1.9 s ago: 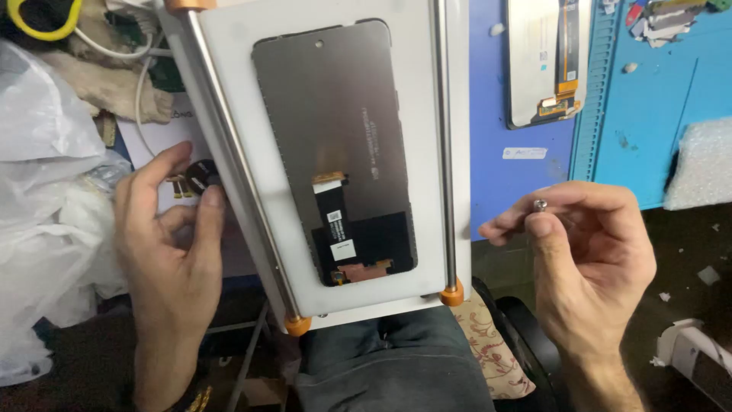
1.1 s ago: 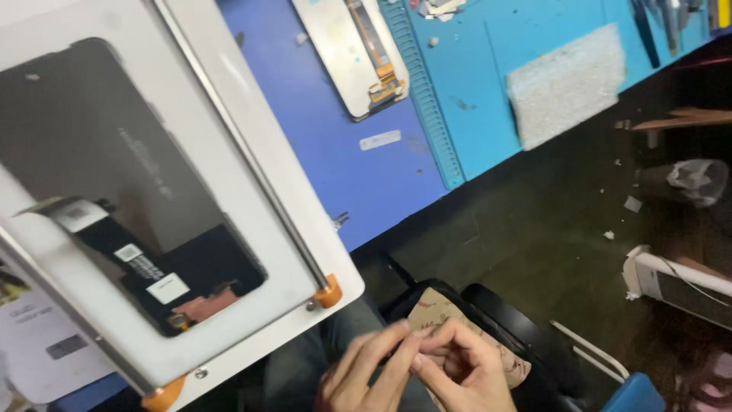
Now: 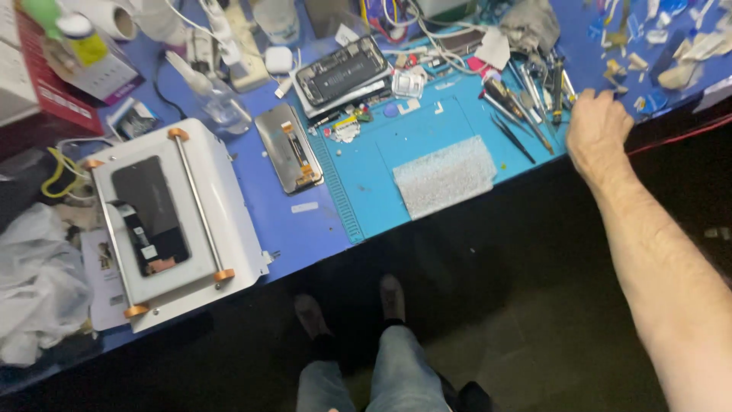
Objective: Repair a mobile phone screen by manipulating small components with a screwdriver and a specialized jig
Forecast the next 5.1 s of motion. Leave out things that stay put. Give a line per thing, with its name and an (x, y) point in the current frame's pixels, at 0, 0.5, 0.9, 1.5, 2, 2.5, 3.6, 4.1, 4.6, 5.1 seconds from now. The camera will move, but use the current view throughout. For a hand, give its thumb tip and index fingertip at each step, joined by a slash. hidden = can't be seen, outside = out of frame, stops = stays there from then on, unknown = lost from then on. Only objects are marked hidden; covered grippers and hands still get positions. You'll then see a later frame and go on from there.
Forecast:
long screwdriver with yellow handle: hidden (626, 134) (547, 383) outside outside outside (445, 372) (438, 358) (476, 270) (378, 309)
right hand: (590, 114)/(589, 104) (626, 162)/(653, 144) outside/(560, 373) outside outside outside (495, 389)/(484, 366) (477, 375)/(475, 350) (441, 324)/(454, 342) (374, 364)/(373, 373)

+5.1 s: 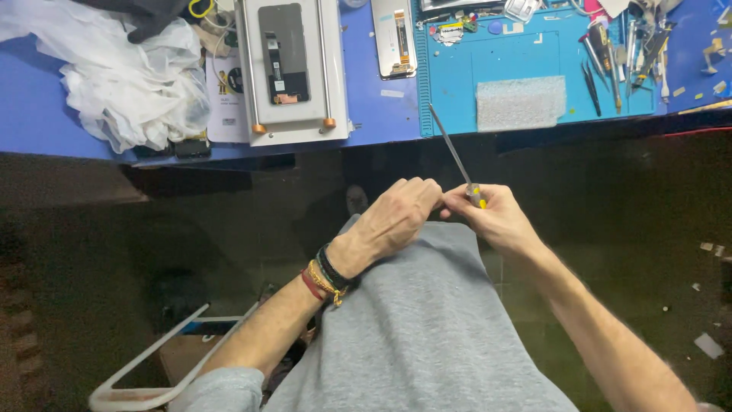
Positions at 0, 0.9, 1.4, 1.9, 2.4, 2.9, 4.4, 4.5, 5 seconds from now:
long screwdriver with yellow handle: (460, 164) (495, 114) (577, 153) (532, 145) (518, 123) (499, 148) (519, 134) (523, 139) (481, 102)
small metal cylindrical post: hidden (387, 161) (454, 215) (424, 184) (405, 166) (410, 167) (406, 115) (405, 99) hidden
tiny silver screw: hidden hidden hidden (457, 184) (445, 166) hidden hidden hidden hidden
left hand: (432, 203)/(432, 208) (395, 164)/(404, 162) (469, 193)/(501, 189) (471, 178)/(474, 177) (451, 163)/(456, 162) (454, 165)/(455, 167) (404, 115)/(406, 129) (395, 110)/(404, 94) (412, 179)/(406, 202)
right hand: (445, 198)/(440, 206) (444, 156)/(447, 155) (502, 199)/(497, 201) (479, 183)/(471, 183) (481, 169)/(480, 185) (456, 171)/(464, 164) (480, 161)/(479, 163) (480, 167)/(480, 167) (472, 128)/(470, 126)

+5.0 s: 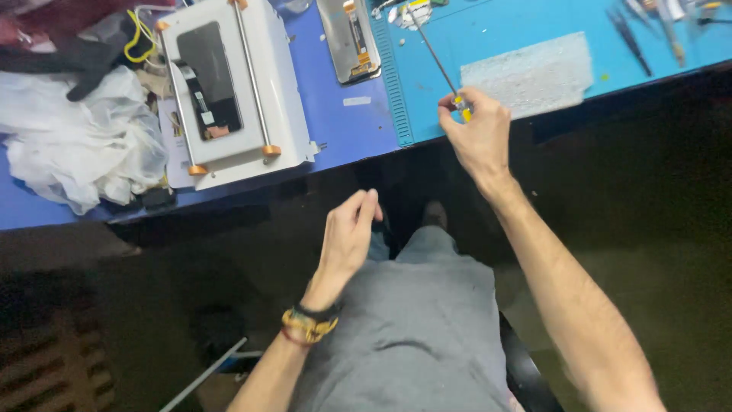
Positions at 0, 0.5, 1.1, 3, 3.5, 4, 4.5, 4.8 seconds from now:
long screwdriver with yellow handle: (444, 74) (416, 96) (496, 79) hidden (351, 53) stops
left hand: (371, 193)/(372, 222) (347, 226)/(348, 249) (318, 245)/(317, 257) unknown
right hand: (445, 111)/(442, 108) (427, 109)/(431, 90) (521, 73)/(519, 72) (277, 72)/(280, 75) (242, 76)/(244, 78) (254, 52)/(263, 53) (266, 43)/(268, 45) (259, 32)/(267, 39)

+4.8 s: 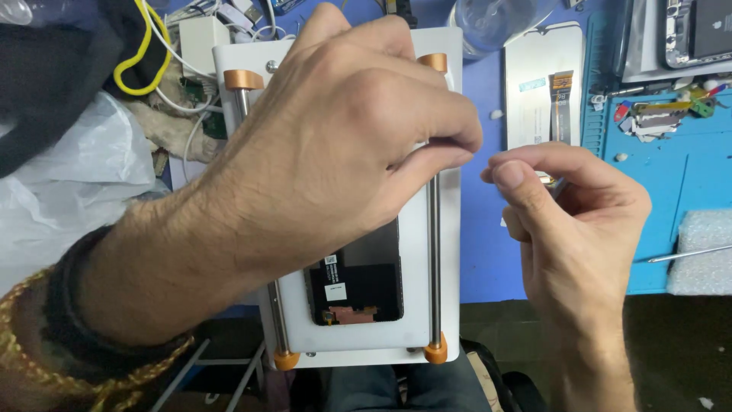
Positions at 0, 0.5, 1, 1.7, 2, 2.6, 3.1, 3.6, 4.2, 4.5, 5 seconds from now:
left hand: (470, 151)/(463, 162) (470, 147)/(477, 146) (457, 133)/(458, 158) (442, 119)/(437, 131) (456, 133)/(432, 143) (454, 120)/(441, 126) (414, 123)/(374, 157) (396, 114)/(365, 157) (465, 134)/(441, 133) (457, 117)/(392, 153) (405, 108)/(396, 169)
right hand: (505, 164)/(501, 167) (468, 147)/(466, 151) (458, 140)/(452, 158) (594, 136)/(600, 90) (475, 137)/(483, 130) (487, 133)/(501, 112) (636, 178)/(617, 160) (488, 166)/(487, 170) (469, 132)/(455, 146) (478, 143)/(458, 169) (472, 131)/(459, 157)

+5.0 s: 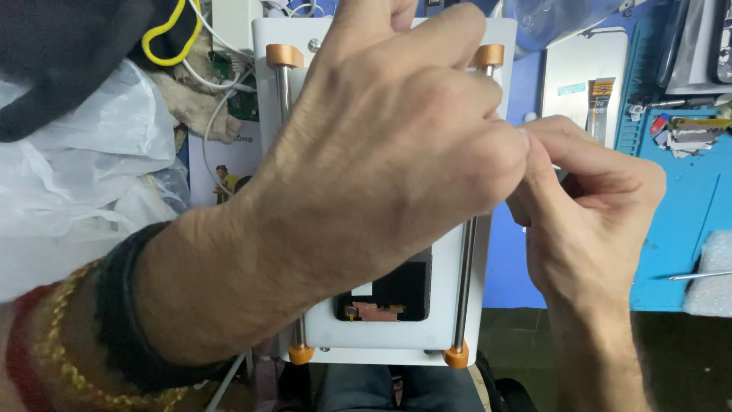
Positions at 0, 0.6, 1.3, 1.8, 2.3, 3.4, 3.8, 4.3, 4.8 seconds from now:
left hand: (450, 101)/(437, 163) (490, 158)/(468, 129) (518, 187)/(487, 140) (500, 210)/(467, 170) (446, 200)/(399, 160) (504, 145)/(470, 100) (497, 191)/(459, 158) (550, 182)/(524, 147) (530, 218)/(499, 191)
right hand: (512, 131)/(494, 158) (531, 134)/(495, 138) (539, 132)/(505, 130) (541, 137)/(519, 183) (580, 143)/(549, 123) (548, 149)/(501, 143) (535, 164)/(593, 232) (556, 176)/(560, 240) (563, 164)/(596, 249)

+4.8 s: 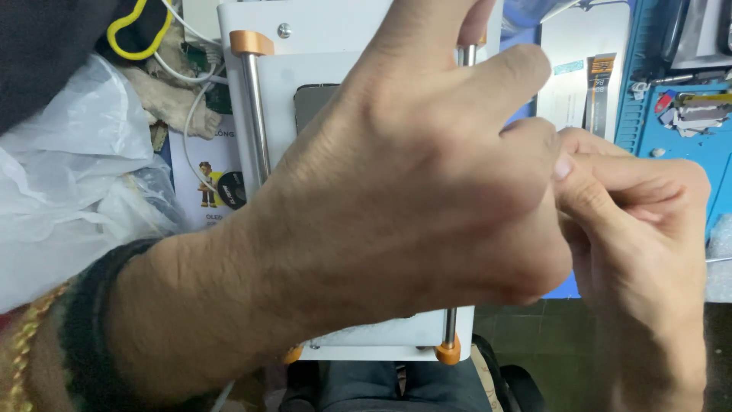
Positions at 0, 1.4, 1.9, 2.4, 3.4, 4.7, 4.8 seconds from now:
left hand: (518, 214)/(481, 188) (513, 175)/(473, 150) (526, 171)/(491, 148) (519, 169)/(481, 149) (520, 154)/(479, 140) (528, 130)/(487, 122) (531, 134)/(490, 126)
right hand: (553, 155)/(589, 243) (521, 160)/(576, 121) (512, 156)/(567, 124) (512, 145)/(560, 123) (513, 144)/(542, 132) (517, 146)/(567, 125) (520, 152)/(563, 132)

